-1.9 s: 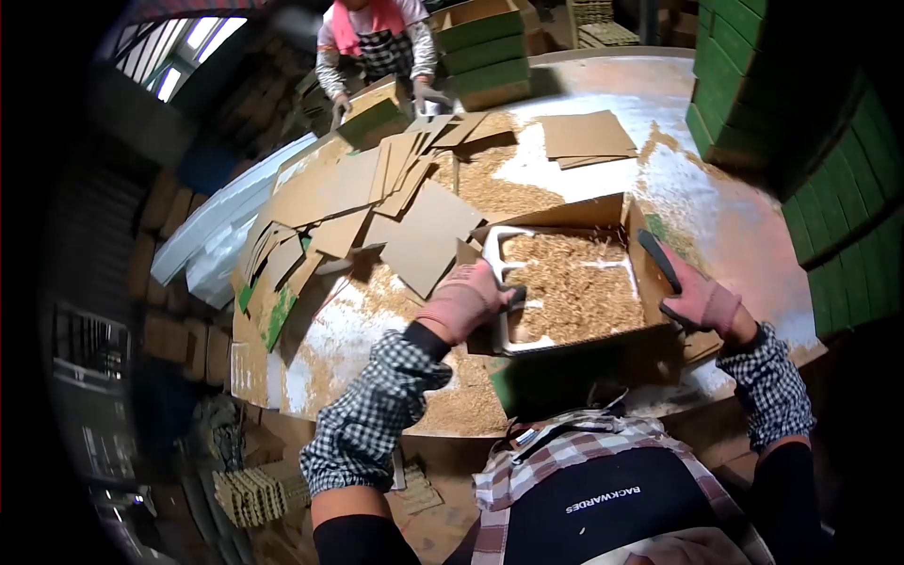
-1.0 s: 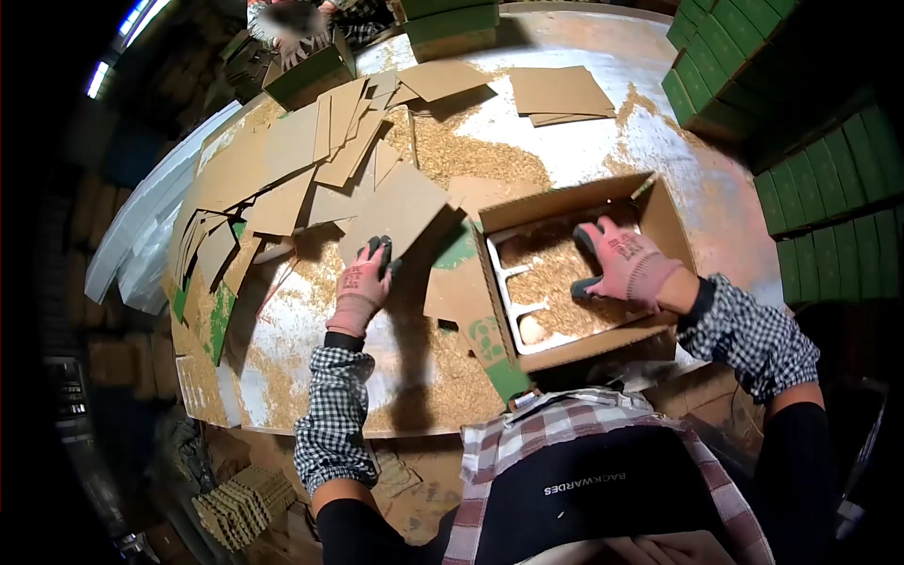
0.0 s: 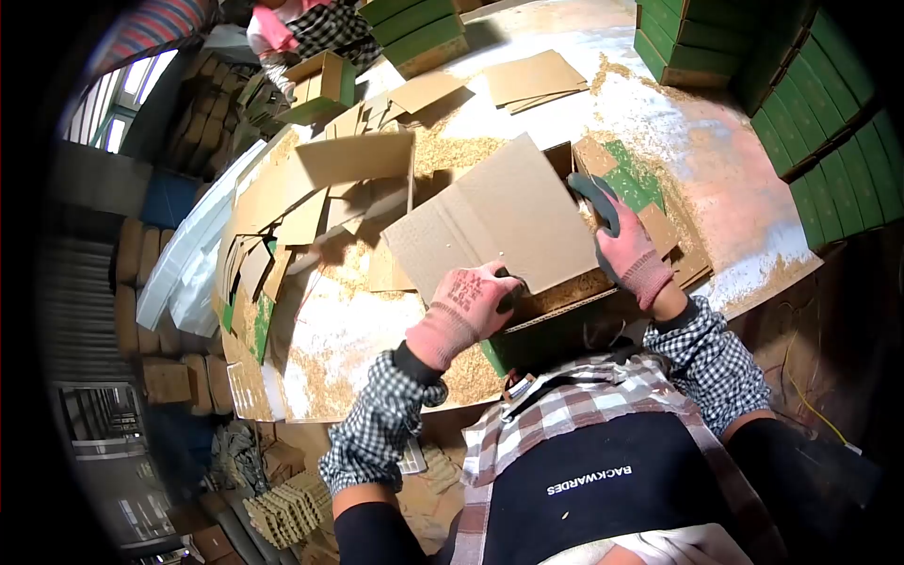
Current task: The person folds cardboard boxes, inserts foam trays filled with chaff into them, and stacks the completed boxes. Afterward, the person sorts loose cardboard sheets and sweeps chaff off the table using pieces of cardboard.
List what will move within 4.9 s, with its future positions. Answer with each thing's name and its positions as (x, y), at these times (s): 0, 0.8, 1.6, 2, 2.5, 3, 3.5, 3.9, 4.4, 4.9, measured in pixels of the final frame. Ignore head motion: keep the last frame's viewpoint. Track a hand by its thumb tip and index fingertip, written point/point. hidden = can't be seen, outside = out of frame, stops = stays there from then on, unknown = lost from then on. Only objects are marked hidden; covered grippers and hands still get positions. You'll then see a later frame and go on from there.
green and brown cardboard box: (548, 290) (516, 250) (761, 194) (764, 225) stops
grey-brown cardboard sheet: (492, 229) (517, 259) (784, 200) (780, 233) stops
green and brown cardboard box: hidden (621, 195) (621, 195) (549, 249) (506, 272) (508, 251) (470, 250) (424, 263) (448, 276) (470, 270)
brown cardboard sheets: hidden hidden hidden hidden hidden hidden hidden (197, 254) (252, 265) (252, 280)
left hand: (501, 302)/(511, 285) (467, 253)/(466, 251) (728, 195)/(723, 195) (556, 291)/(531, 256) (426, 304)/(443, 275) (447, 358)/(456, 287) (390, 272)/(357, 236) (377, 299)/(369, 271) (324, 263)/(317, 264) (339, 290)/(333, 284)
right hand: (608, 220)/(592, 178) (561, 248)/(579, 204) (645, 279)/(657, 252) (649, 234)/(664, 198) (646, 143)/(643, 113) (532, 193)/(522, 135) (558, 324)/(569, 260) (547, 267)/(533, 216) (505, 279)/(487, 232) (532, 278)/(509, 232)

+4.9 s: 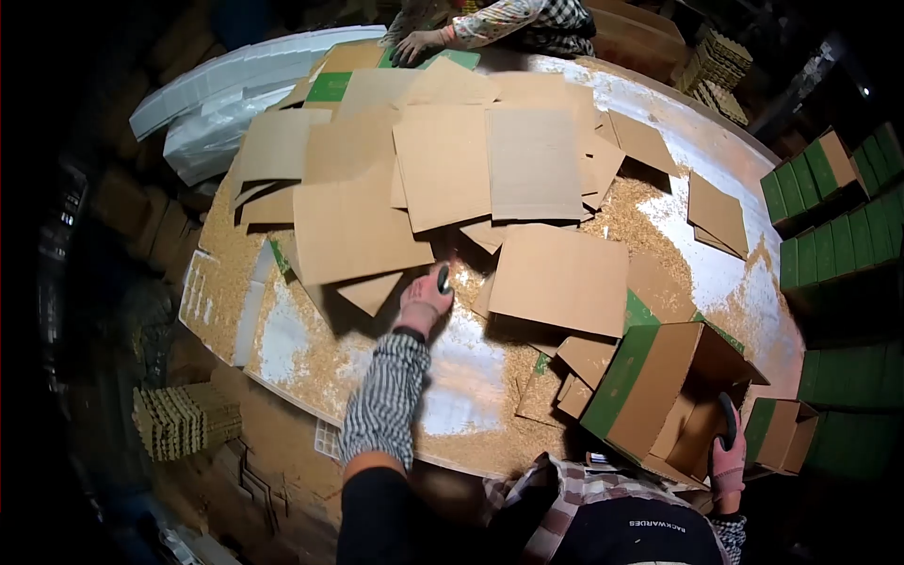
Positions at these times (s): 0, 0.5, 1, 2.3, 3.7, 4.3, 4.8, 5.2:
green and brown cardboard box: (671, 403) (671, 395) (684, 395) (689, 387) (714, 386) (717, 392) (741, 399) (739, 405)
white foam tray of chaff: (230, 299) (230, 299) (239, 291) (426, 392) (690, 378) (690, 378) hidden hidden
brown cardboard sheets: (353, 205) (442, 283) hidden hidden hidden hidden hidden hidden
grey-brown cardboard sheet: hidden (338, 234) (448, 255) (523, 292) (731, 296) (779, 426) (792, 445) (790, 443)
left hand: (450, 290)/(439, 273) (327, 280)/(322, 279) (256, 292)/(231, 291) (393, 463)/(399, 429) (635, 352)/(627, 332) (701, 447)/(706, 439) (752, 404)/(767, 380) (725, 418)/(707, 392)
right hand: (719, 441)/(728, 401) (716, 440)/(724, 398) (716, 438)/(725, 399) (743, 433)/(756, 389) (781, 415)/(791, 387) (775, 413)/(781, 392) (782, 409)/(777, 389) (765, 438)/(774, 402)

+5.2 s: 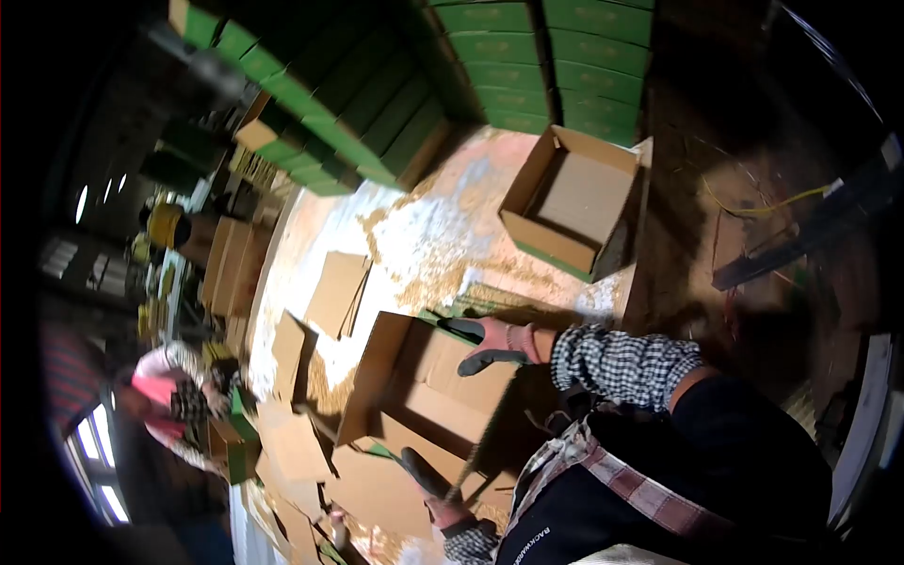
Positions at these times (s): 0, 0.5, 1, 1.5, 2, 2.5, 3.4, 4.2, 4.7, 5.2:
green and brown cardboard box: (424, 403) (481, 276) (529, 173) (535, 167) stops
grey-brown cardboard sheet: (431, 388) (508, 245) (564, 138) (545, 168) (517, 214) hidden hidden hidden hidden hidden
green and brown cardboard box: hidden hidden hidden hidden (433, 417) (385, 472) (384, 488) (388, 465) (438, 396) (442, 381)
white foam tray of chaff: hidden hidden hidden hidden hidden hidden outside outside outside (395, 557)
right hand: (463, 368)/(444, 320) (640, 130)/(637, 131) (628, 157)/(616, 175) (588, 305)/(581, 295) (480, 343)/(471, 336) (378, 360)/(368, 309) (393, 450)/(379, 413) (439, 422)/(406, 390) (451, 396)/(425, 375) (461, 385)/(434, 367)

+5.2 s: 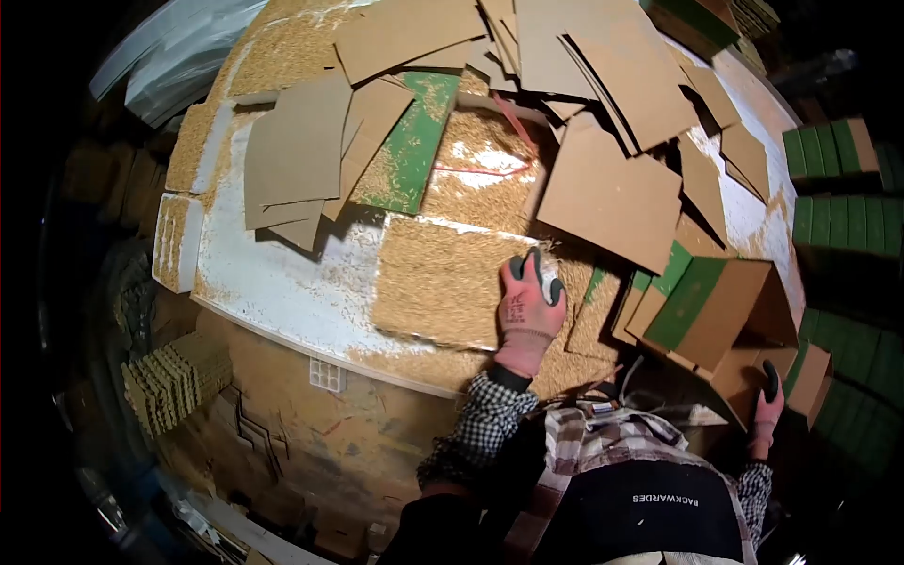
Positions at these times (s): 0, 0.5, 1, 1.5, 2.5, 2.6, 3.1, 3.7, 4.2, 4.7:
green and brown cardboard box: (723, 332) (738, 331) (736, 443) (787, 362) (858, 435) (858, 435) (858, 435) (791, 369) (762, 337) (834, 387)
white foam tray of chaff: (459, 282) (549, 329) (790, 383) (747, 341) (747, 341) (747, 341) (747, 341) (747, 341) hidden hidden
creased cardboard sheet: (612, 191) (612, 191) (612, 191) (612, 191) (868, 311) (853, 233) (853, 308) (780, 356) (760, 355) (846, 410)
brown cardboard sheet: hidden hidden hidden hidden (727, 127) (783, 154) (776, 240) stops
left hand: (544, 284)/(522, 252) (477, 344)/(471, 311) (763, 422)/(794, 390) (752, 346)/(758, 319) (874, 358)/(887, 343) (858, 311)/(868, 279) (824, 299)/(832, 270) (740, 387)/(754, 368) (727, 299)/(717, 274) (821, 374)/(824, 349)
right hand: (762, 392)/(771, 366) (778, 361)/(785, 333) (790, 378)/(787, 342) (794, 391)/(812, 354) (871, 312)/(886, 299) (871, 307)/(882, 295) (861, 333)/(855, 293) (805, 342)/(809, 323) (750, 340)/(764, 314) (805, 446)/(807, 433)

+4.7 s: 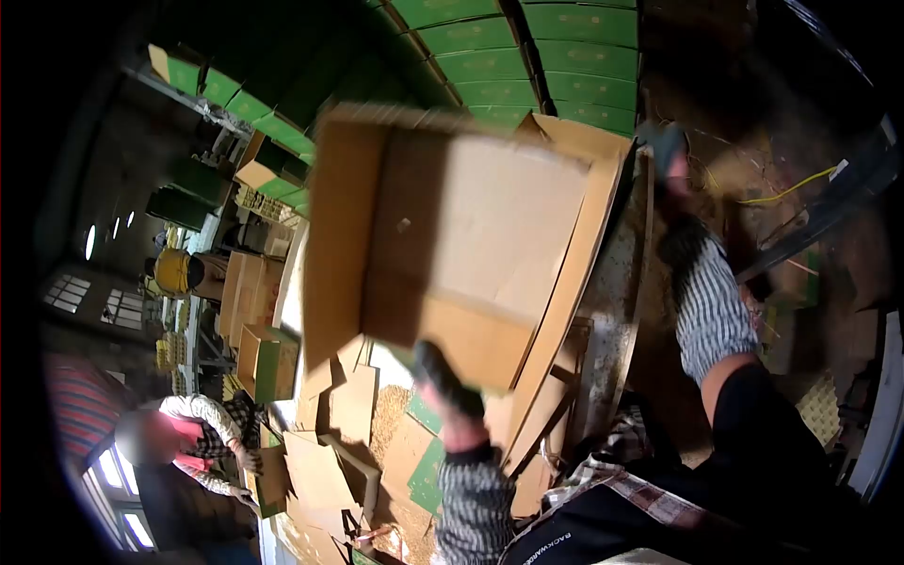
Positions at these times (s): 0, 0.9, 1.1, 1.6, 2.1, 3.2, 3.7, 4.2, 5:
green and brown cardboard box: (459, 268) (511, 196) stops
creased cardboard sheet: (473, 226) (521, 173) stops
green and brown cardboard box: (478, 394) (463, 478) (423, 499) (432, 504) (380, 514) (423, 533) (434, 539) (431, 521) (444, 461)
white foam tray of chaff: hidden hidden hidden hidden hidden (360, 459) (354, 469) (332, 449) (436, 481)
left hand: (439, 349)/(415, 335) (464, 564)/(446, 541) (381, 560)/(362, 545) (404, 536)/(391, 520) (440, 532)/(430, 511) outside outside (394, 545)/(389, 532) (398, 530)/(401, 527)
right hand: (642, 156)/(622, 150) (451, 414)/(431, 373) (384, 442)/(366, 403) (447, 508)/(387, 481) (449, 470)/(432, 439) (322, 442)/(322, 429) (355, 453)/(359, 439) (343, 428)/(343, 419) (449, 469)/(442, 441)

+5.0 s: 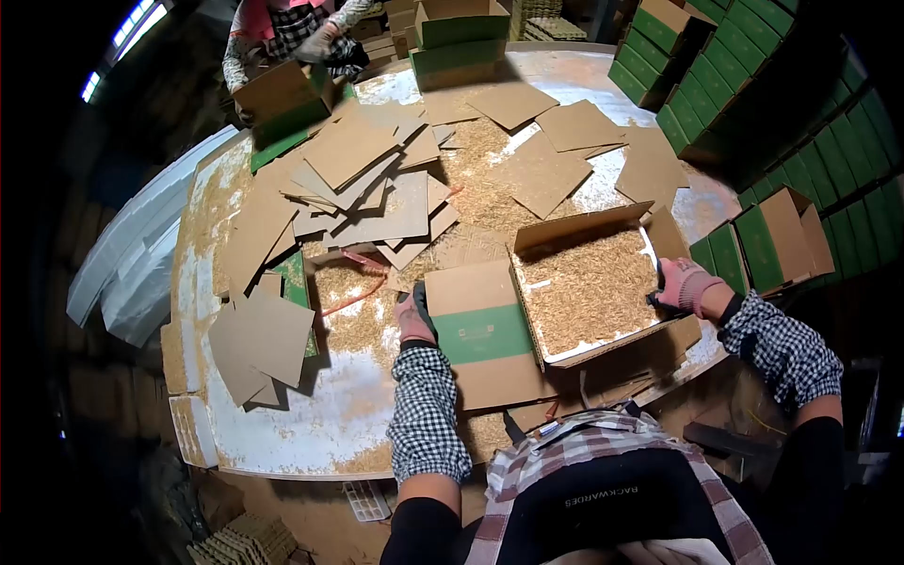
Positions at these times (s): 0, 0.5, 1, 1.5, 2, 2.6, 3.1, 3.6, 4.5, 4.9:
green and brown cardboard box: (590, 287) (640, 277) (602, 282) (707, 244) (801, 217) (793, 227) stops
white foam tray of chaff: (590, 292) (655, 283) hidden hidden hidden hidden hidden hidden hidden hidden
grey-brown cardboard sheet: (473, 332) (629, 273) (675, 294) (793, 279) (851, 248) hidden hidden (840, 252) hidden hidden
green and brown cardboard box: hidden hidden hidden hidden (763, 321) (673, 327) (683, 354) (725, 342) (505, 320) (498, 310)
grey cardboard sheets: (260, 342) (260, 342) (260, 342) (260, 342) (260, 342) (260, 342) (260, 342) (260, 342) (260, 342) (234, 311)
left hand: (409, 287)/(414, 288) (622, 335)/(627, 313) (567, 288)/(554, 260) (659, 263)/(639, 245) (796, 232)/(782, 219) (605, 413)/(614, 360) (596, 353)/(584, 311) (702, 293)/(713, 267) (327, 369)/(306, 363) (243, 362)/(228, 353)
right hand: (652, 298)/(661, 275) (680, 252)/(677, 225) (673, 253)/(662, 234) (786, 290)/(781, 256) (809, 292)/(803, 285) (722, 295)/(714, 281) (689, 267)/(694, 220) (658, 350)/(673, 295) (609, 324)/(592, 277) (601, 319)/(587, 272)

